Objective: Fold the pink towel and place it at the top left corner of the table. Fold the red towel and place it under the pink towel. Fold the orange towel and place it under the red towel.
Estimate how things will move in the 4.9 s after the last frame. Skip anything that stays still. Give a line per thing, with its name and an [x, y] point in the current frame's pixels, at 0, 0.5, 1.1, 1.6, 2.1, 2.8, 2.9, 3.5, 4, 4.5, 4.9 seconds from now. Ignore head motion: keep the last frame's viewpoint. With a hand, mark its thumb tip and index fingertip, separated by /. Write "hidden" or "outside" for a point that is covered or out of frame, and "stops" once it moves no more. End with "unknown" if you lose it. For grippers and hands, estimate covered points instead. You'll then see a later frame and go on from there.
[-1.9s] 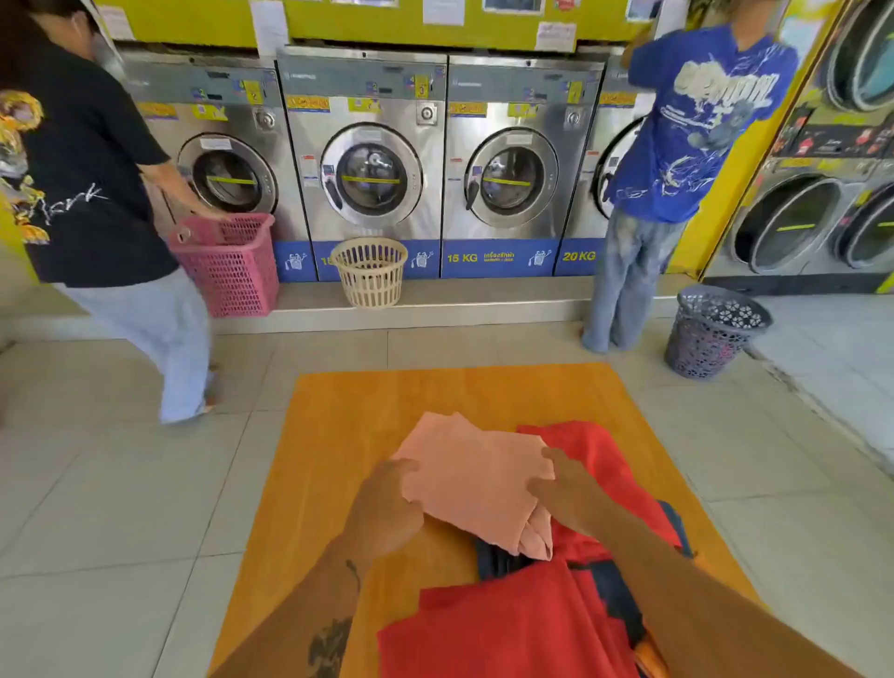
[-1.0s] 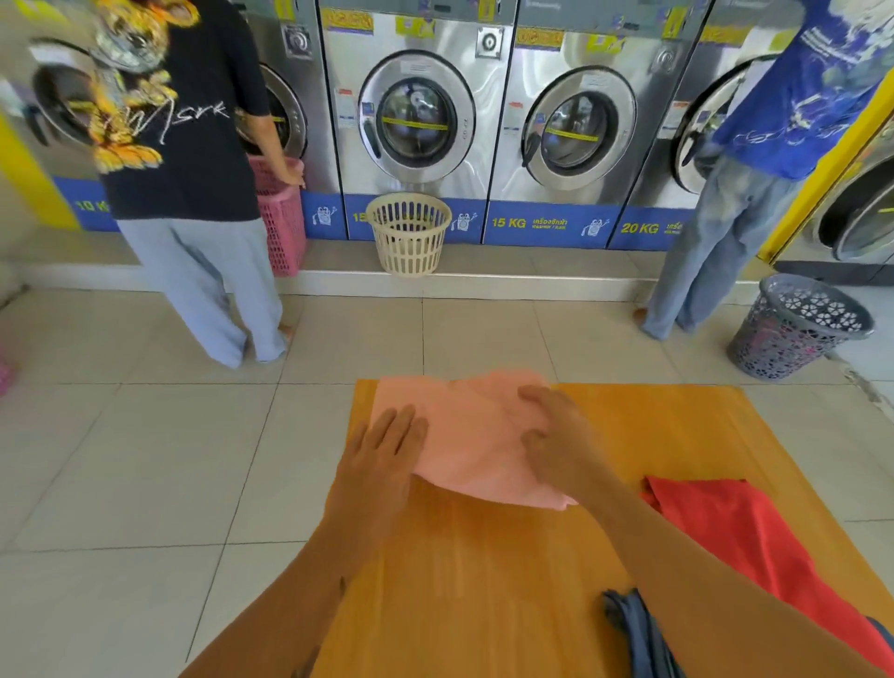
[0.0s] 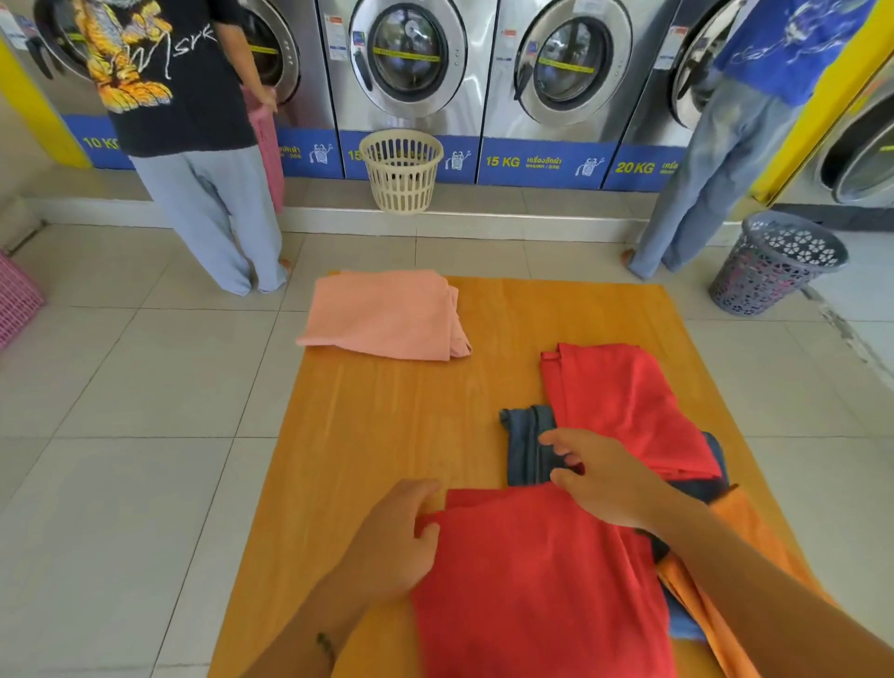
red folded towel: [538, 587] [531, 578] [497, 545] [478, 539] [428, 464] [383, 420] stops
orange folded towel: [740, 566] [740, 566] [740, 566] [740, 566] [740, 566] [740, 566] [740, 566] [843, 663] [865, 673] [706, 575] [395, 539]
left hand: [437, 516]/[444, 473] [462, 561]/[479, 498] [438, 489]/[438, 443] [431, 505]/[421, 450] [384, 431]/[366, 384] [375, 396]/[377, 356] [417, 393]/[427, 363] [731, 550]/[719, 497] [764, 585]/[809, 551] [587, 498]/[630, 467] [311, 519]/[333, 467]
right hand: [555, 475]/[538, 440] [586, 551]/[600, 485] [550, 534]/[550, 459] [522, 548]/[536, 477] [477, 460]/[466, 402] [494, 455]/[499, 414] [564, 493]/[571, 444] outside outside [782, 597]/[779, 526] [485, 513]/[468, 460]

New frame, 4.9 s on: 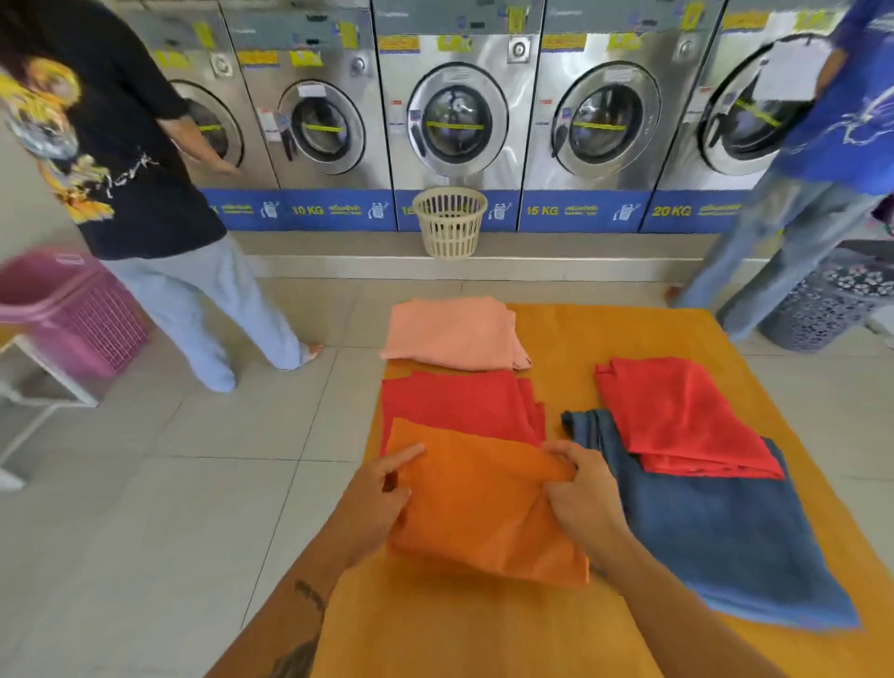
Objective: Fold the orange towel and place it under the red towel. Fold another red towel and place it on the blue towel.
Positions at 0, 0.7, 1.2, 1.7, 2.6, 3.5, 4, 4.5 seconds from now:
red folded towel: [680, 417] [680, 417] [680, 417] [688, 398] [762, 513] [488, 569] [449, 623] [444, 557]
orange folded towel: [483, 500] [460, 500] stops
left hand: [410, 486]/[427, 444] [430, 447]/[434, 413] [658, 465]/[656, 416] [681, 456]/[683, 425] [741, 456]/[721, 407] [408, 506]/[418, 447] [380, 578]/[381, 523] [581, 489]/[586, 454]
right hand: [557, 490]/[540, 443] [583, 497]/[576, 460] [747, 481]/[761, 464] [752, 421]/[771, 410] [835, 530]/[843, 478] [552, 519]/[535, 466] [529, 577]/[516, 514] [757, 546]/[758, 494]

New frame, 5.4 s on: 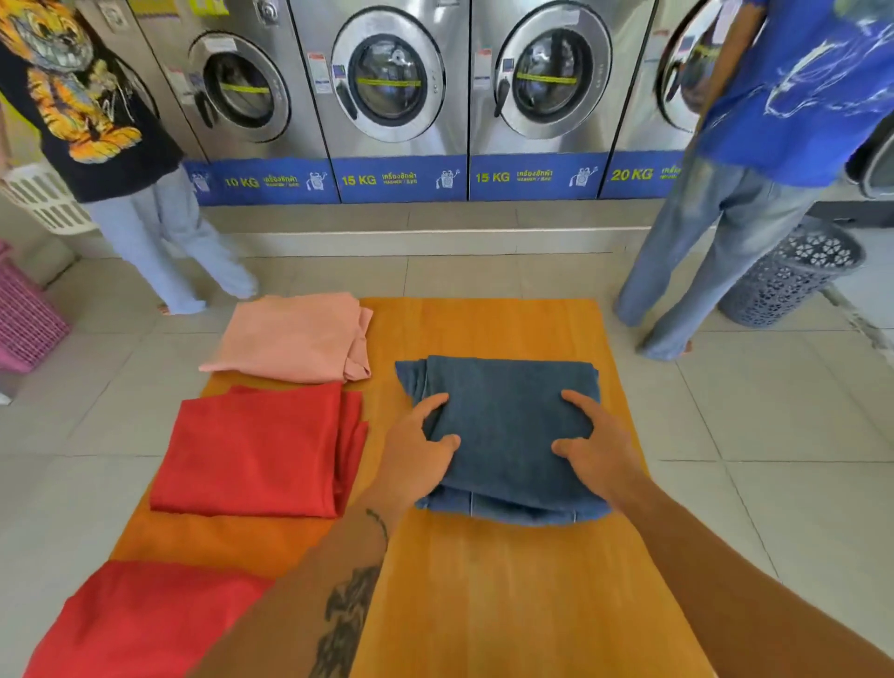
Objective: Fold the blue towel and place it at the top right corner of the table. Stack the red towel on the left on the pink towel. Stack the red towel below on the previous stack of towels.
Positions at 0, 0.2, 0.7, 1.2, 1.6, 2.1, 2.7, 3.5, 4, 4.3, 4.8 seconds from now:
red folded towel: [258, 450] [258, 450] [258, 450] [258, 450] [258, 450] [250, 448] [247, 315] [288, 330] stops
red folded towel: [140, 622] [140, 622] [140, 622] [140, 622] [140, 622] [140, 622] [140, 622] [140, 622] outside outside [140, 669]
folded blue denim cloth: [506, 436] [511, 366] [510, 359] stops
left hand: [457, 435]/[448, 392] [469, 364]/[457, 333] [450, 365]/[447, 341] [284, 490]/[296, 453] [156, 485]/[157, 453] [193, 455]/[203, 417] [194, 321]/[193, 283] [153, 403]/[164, 378] [79, 612]/[100, 564] [81, 625]/[102, 567] [109, 607]/[124, 537]
right hand: [555, 442]/[561, 390] [559, 367]/[562, 327] [559, 373]/[573, 339] [444, 458]/[444, 427] [343, 468]/[356, 435] [265, 449]/[314, 418] [291, 310]/[306, 276] [311, 391]/[314, 357] [231, 607]/[261, 561] [194, 674]/[232, 586] [235, 631]/[307, 547]

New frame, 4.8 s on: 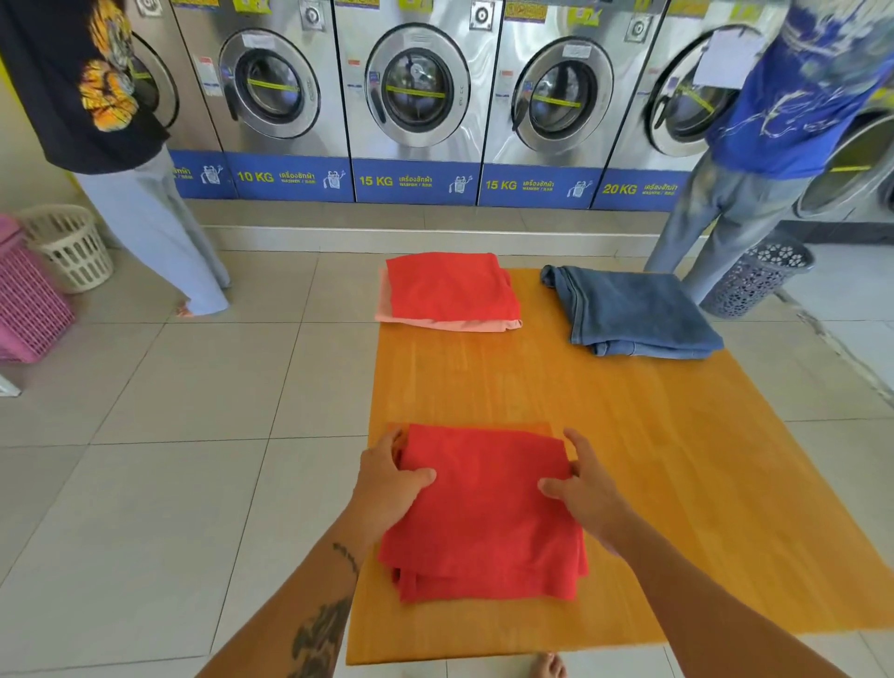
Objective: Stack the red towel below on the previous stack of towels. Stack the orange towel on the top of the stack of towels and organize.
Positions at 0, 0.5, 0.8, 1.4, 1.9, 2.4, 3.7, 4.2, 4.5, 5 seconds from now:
red folded towel: [485, 510] [484, 512] [487, 451] [477, 261] [462, 275] stops
orange folded towel: [517, 428] [517, 428] [517, 428] [517, 428] [517, 428] [517, 428] [514, 470] [505, 449] [491, 366] [468, 252]
left hand: [443, 471]/[417, 428] [449, 477]/[437, 420] [432, 422]/[432, 375] [423, 242]/[423, 208] [427, 287]/[405, 263] [406, 377]/[397, 346] [478, 450]/[469, 419] [446, 417]/[463, 399] [425, 345]/[441, 330] [420, 239]/[424, 218]
right hand: [540, 484]/[564, 430] [533, 514]/[515, 454] [550, 443]/[528, 389] [509, 267]/[500, 231] [491, 282]/[493, 265] [533, 369]/[533, 347] [557, 444]/[575, 416] [548, 429]/[540, 398] [535, 353]/[528, 321] [510, 248]/[506, 223]

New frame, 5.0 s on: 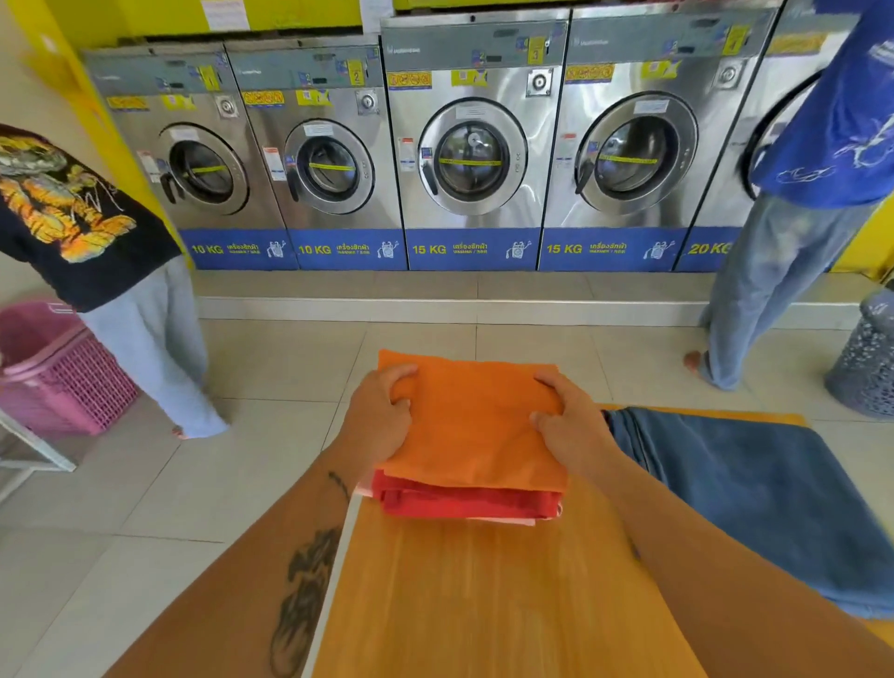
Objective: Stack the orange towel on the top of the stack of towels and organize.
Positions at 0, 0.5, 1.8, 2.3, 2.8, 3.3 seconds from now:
left hand: [407, 400]/[417, 365] [408, 425]/[412, 392] [378, 415]/[387, 426] [366, 440]/[378, 463] [412, 377]/[417, 363] [439, 389]/[441, 378]
right hand: [538, 412]/[534, 372] [535, 445]/[534, 401] [542, 414]/[540, 403] [529, 438]/[528, 440] [509, 385]/[521, 357] [482, 396]/[491, 380]

